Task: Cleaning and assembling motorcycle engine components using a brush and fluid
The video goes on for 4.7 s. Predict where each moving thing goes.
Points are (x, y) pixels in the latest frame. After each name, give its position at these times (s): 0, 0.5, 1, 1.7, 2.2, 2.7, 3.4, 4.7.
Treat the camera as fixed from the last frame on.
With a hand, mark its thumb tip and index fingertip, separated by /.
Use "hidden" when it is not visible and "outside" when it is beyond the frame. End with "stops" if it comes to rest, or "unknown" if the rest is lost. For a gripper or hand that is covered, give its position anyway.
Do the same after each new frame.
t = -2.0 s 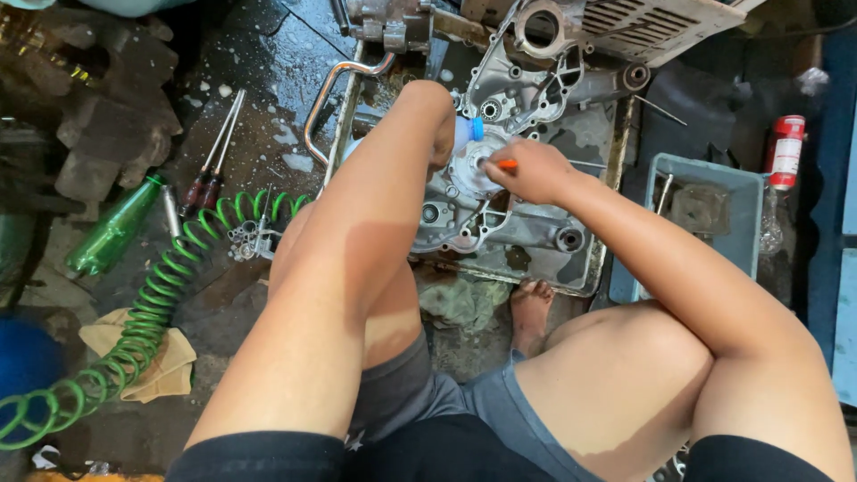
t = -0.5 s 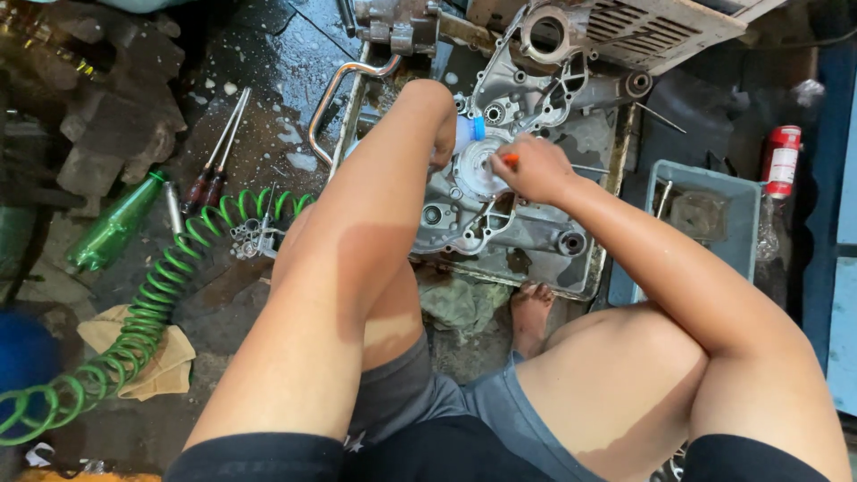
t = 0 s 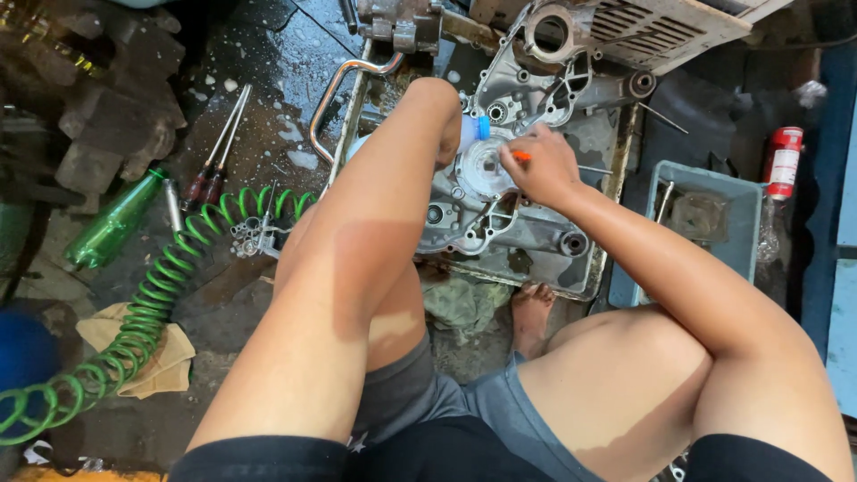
orange-handled brush: (517, 155) (512, 162) (518, 158) (570, 176) (522, 206) (518, 202) (513, 203) (534, 193)
right hand: (500, 154)/(507, 164) (496, 156)/(504, 167) (498, 162)/(503, 173) (548, 174)/(552, 172) (508, 210)/(521, 207) (512, 211)/(515, 208) (508, 207)/(509, 203) (523, 197)/(526, 194)

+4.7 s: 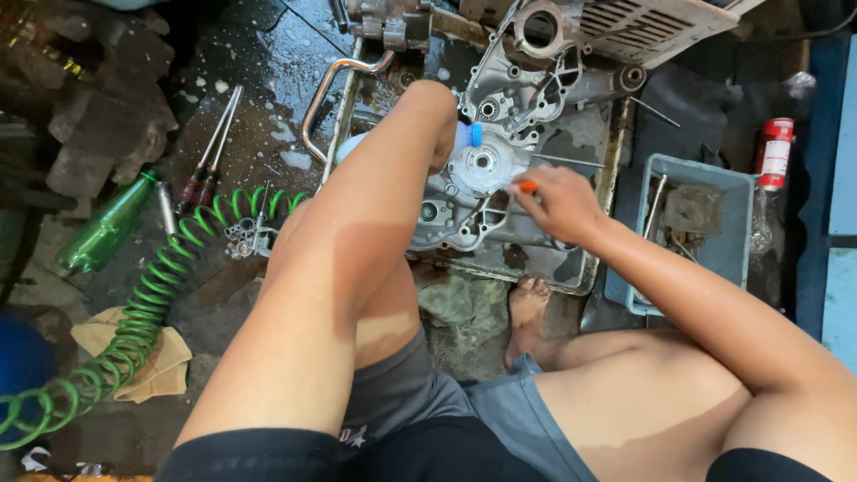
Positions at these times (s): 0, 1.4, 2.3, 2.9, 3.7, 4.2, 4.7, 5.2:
orange-handled brush: (525, 186) (544, 190) (506, 212) (492, 208) (496, 215) (535, 176) (513, 190) (508, 210)
translucent plastic bottle with blue cap: (461, 137) (415, 177) (433, 154) (437, 153) stops
left hand: (424, 164)/(414, 161) (471, 218)/(472, 193) (396, 174)/(425, 175) (402, 172)/(420, 178) (401, 175)/(410, 171) stops
right hand: (514, 190)/(517, 187) (527, 194)/(527, 196) (498, 221)/(499, 217) (484, 219)/(489, 217) (493, 226)/(494, 223) (520, 184)/(518, 189) (500, 198)/(504, 199) (500, 209)/(501, 206)

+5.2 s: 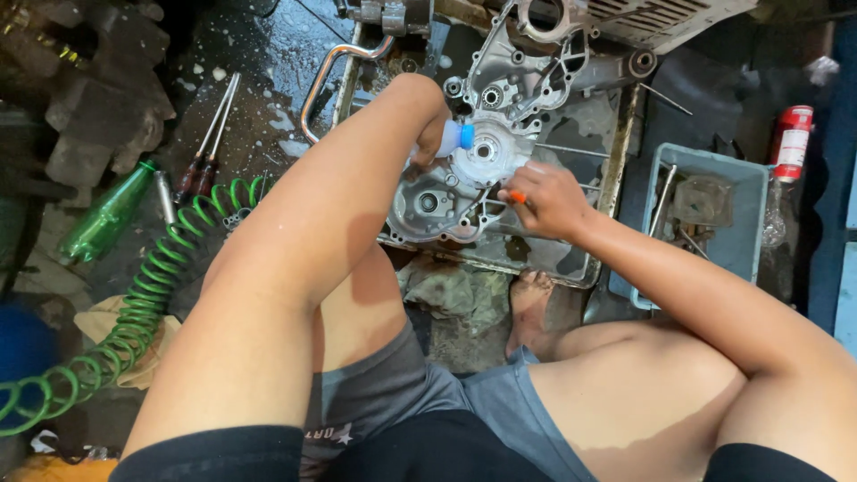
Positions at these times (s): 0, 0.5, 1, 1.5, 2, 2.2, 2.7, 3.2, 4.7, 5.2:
orange-handled brush: (516, 197) (522, 180) (523, 179) (514, 182) (505, 182) (507, 181) (524, 179) (532, 177) (567, 144) (555, 171)
right hand: (507, 196)/(509, 193) (512, 187)/(513, 187) (513, 187)/(512, 182) (505, 192)/(505, 189) (494, 191)/(504, 195) (498, 192)/(506, 196) (510, 187)/(513, 187) (516, 180)/(517, 179) (550, 145)/(549, 153) (547, 166)/(548, 160)

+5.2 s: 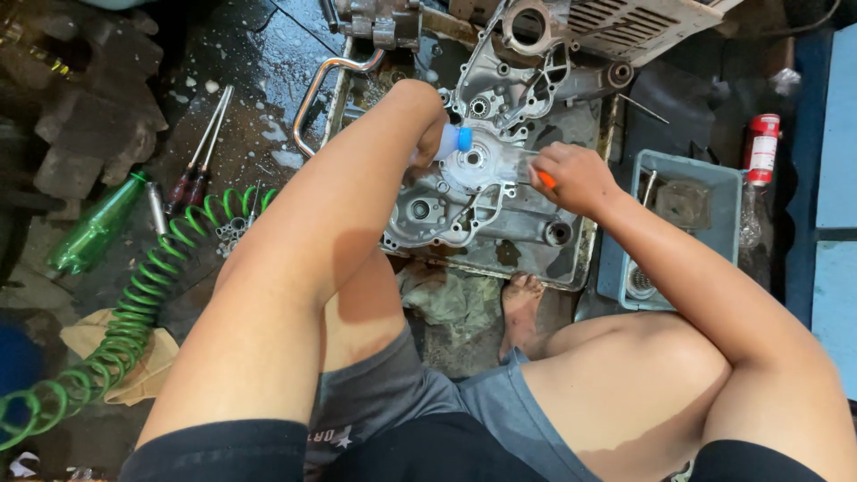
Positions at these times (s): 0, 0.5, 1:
orange-handled brush: (542, 177) (543, 177) (548, 151)
right hand: (535, 172)/(536, 167) (530, 174)/(528, 169) (535, 151)/(530, 164)

